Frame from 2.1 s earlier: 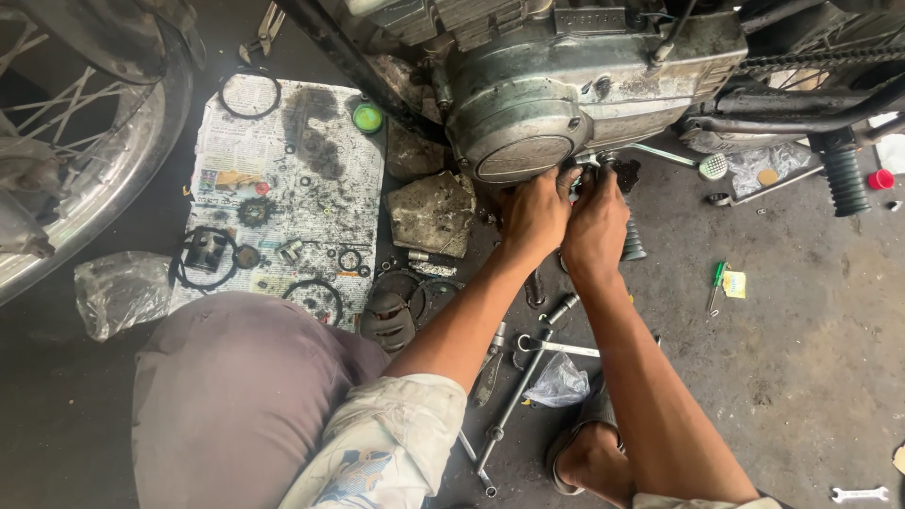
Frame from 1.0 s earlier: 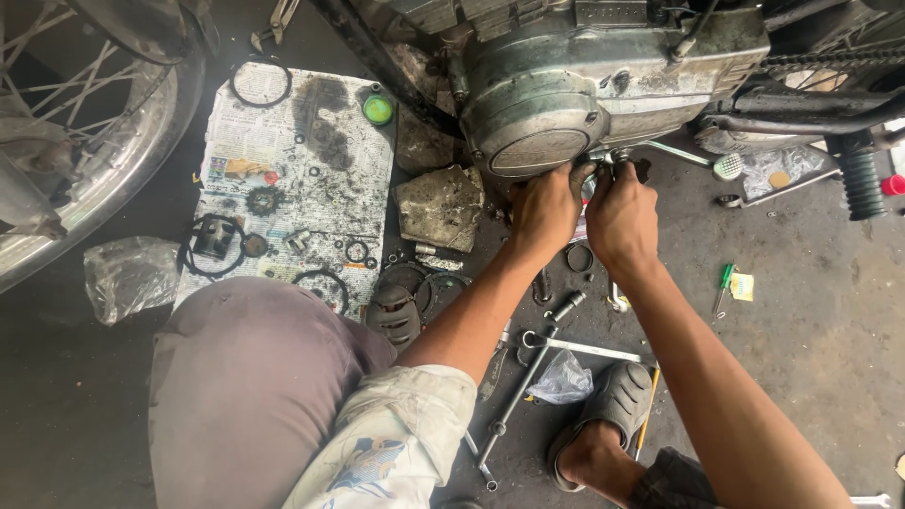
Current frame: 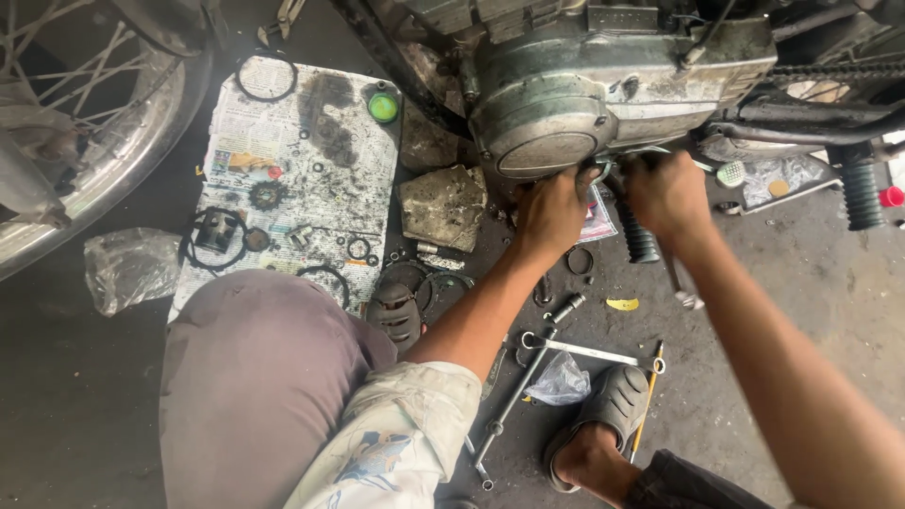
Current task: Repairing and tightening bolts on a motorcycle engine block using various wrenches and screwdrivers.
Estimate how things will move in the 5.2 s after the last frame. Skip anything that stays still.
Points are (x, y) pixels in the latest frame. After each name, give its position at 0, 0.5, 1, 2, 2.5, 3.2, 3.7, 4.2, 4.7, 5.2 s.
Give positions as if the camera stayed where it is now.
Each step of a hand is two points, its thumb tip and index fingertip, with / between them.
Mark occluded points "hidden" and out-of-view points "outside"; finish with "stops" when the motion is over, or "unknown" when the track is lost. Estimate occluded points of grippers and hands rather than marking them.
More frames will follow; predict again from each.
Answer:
silver double-ended ring spanner: (660, 240) (630, 231) (670, 236) (631, 233) (655, 240) (634, 240) (649, 235) (674, 246) (630, 237) (653, 238)
right hand: (627, 161)/(630, 171) (621, 166)/(620, 176) (628, 172)/(633, 179) (619, 164)/(621, 179) (618, 169)/(620, 180) (620, 166)/(619, 181) (617, 179)/(625, 183) (631, 176)/(636, 177) (623, 168)/(622, 186) (621, 178)/(626, 184)

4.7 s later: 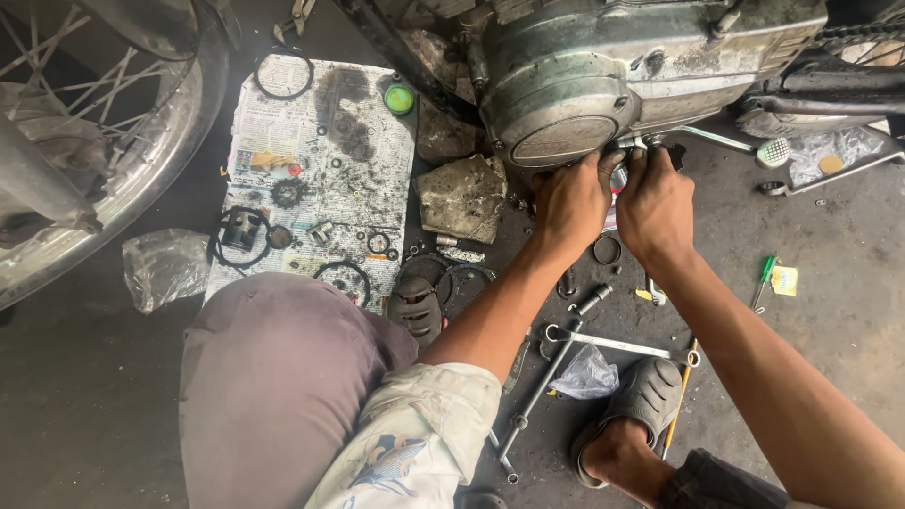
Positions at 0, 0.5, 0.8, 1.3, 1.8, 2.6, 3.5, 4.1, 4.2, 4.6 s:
silver double-ended ring spanner: (648, 223) (673, 224) (707, 222) (627, 326) (607, 401) (605, 407) (594, 400) (589, 393) (588, 390) (580, 395)
left hand: (615, 152)/(607, 160) (610, 154)/(603, 161) (608, 156)/(599, 159) (610, 164)/(591, 165) (618, 165)/(592, 156) (616, 152)/(599, 141) (620, 152)/(601, 144) (611, 146)/(588, 142) (608, 150)/(598, 142) (627, 151)/(601, 161)
right hand: (639, 151)/(639, 170) (638, 162)/(644, 168) (640, 158)/(646, 167) (624, 261)/(615, 284) (602, 337)/(595, 347) (595, 343)/(588, 355) (585, 354)/(580, 360) (586, 372)/(583, 379) (585, 372)/(583, 379) (578, 376)/(580, 383)

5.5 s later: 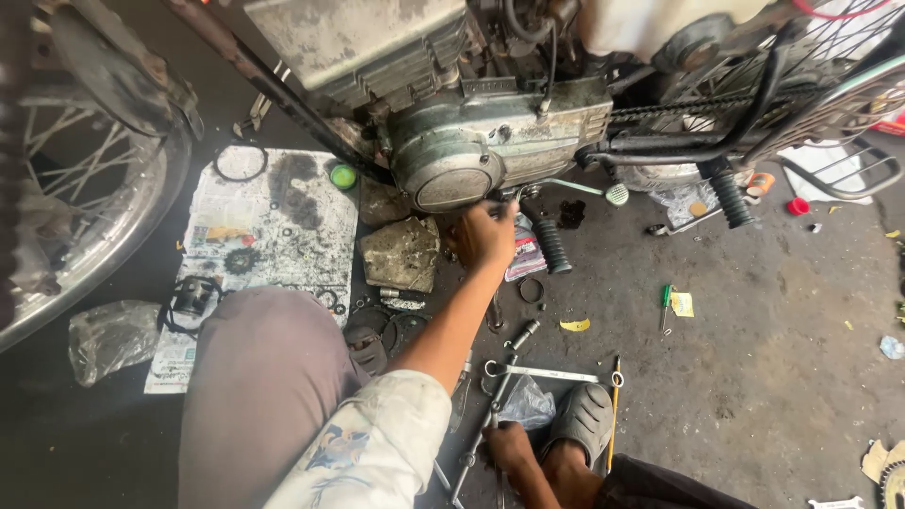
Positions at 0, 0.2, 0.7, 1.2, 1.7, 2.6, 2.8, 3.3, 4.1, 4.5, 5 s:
silver double-ended ring spanner: (499, 460) (495, 468) (503, 419) (511, 360) (516, 385) (615, 308) (683, 216) (557, 197) (519, 188) (546, 174) (521, 189)
left hand: (518, 201)/(506, 217) (524, 242)/(505, 214) (428, 381)/(433, 326) (389, 399)/(383, 345) (384, 419)/(388, 365) (500, 266)/(498, 215) (528, 264)/(530, 222) (476, 217)/(475, 143) (468, 134)/(478, 135) (482, 147)/(480, 145) (426, 66)/(378, 14)
right hand: (488, 427)/(484, 442) (496, 418)/(483, 423) (498, 394)/(489, 408) (510, 387)/(497, 379) (505, 433)/(490, 427) (608, 383)/(583, 378) (618, 271)/(602, 283) (572, 243)/(578, 255) (551, 228)/(558, 224) (584, 193)/(590, 184) (543, 215)/(559, 229)

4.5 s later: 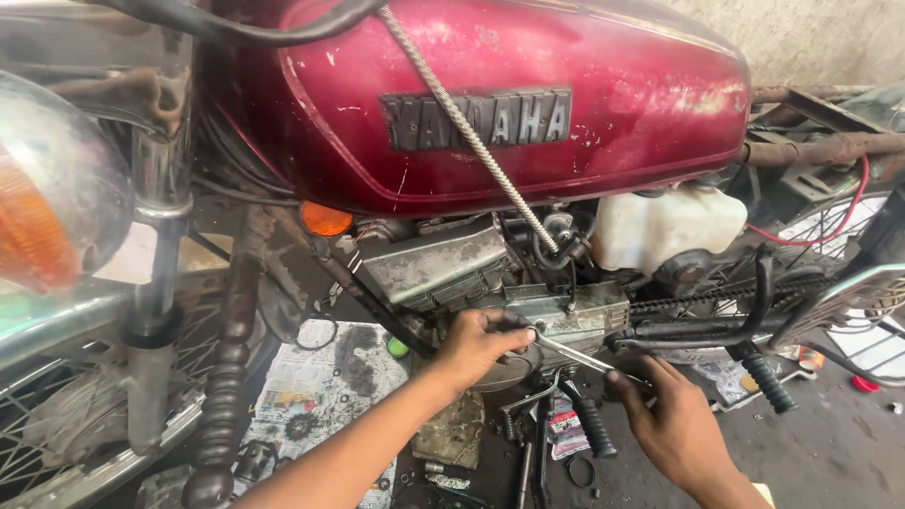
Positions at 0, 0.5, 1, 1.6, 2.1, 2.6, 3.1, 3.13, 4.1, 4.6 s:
silver double-ended ring spanner: (583, 359) (563, 370) (553, 380) (598, 362) (622, 352) (672, 314) (653, 318) (651, 320) (841, 361) (654, 438)
left hand: (530, 338)/(527, 334) (487, 283)/(453, 250) (452, 264)/(407, 227) (431, 255)/(405, 224) (425, 255)/(401, 227) (436, 259)/(396, 225) (435, 269)/(396, 218) (436, 268)/(397, 218) (424, 262)/(383, 216) (423, 268)/(385, 212)
right hand: (616, 376)/(620, 367) (584, 394)/(599, 405) (577, 403)/(597, 415) (617, 390)/(626, 400) (644, 384)/(644, 394) (686, 344)/(688, 351) (659, 347)/(661, 352) (658, 348)/(661, 353) (848, 399)/(831, 415) (691, 472)/(700, 467)

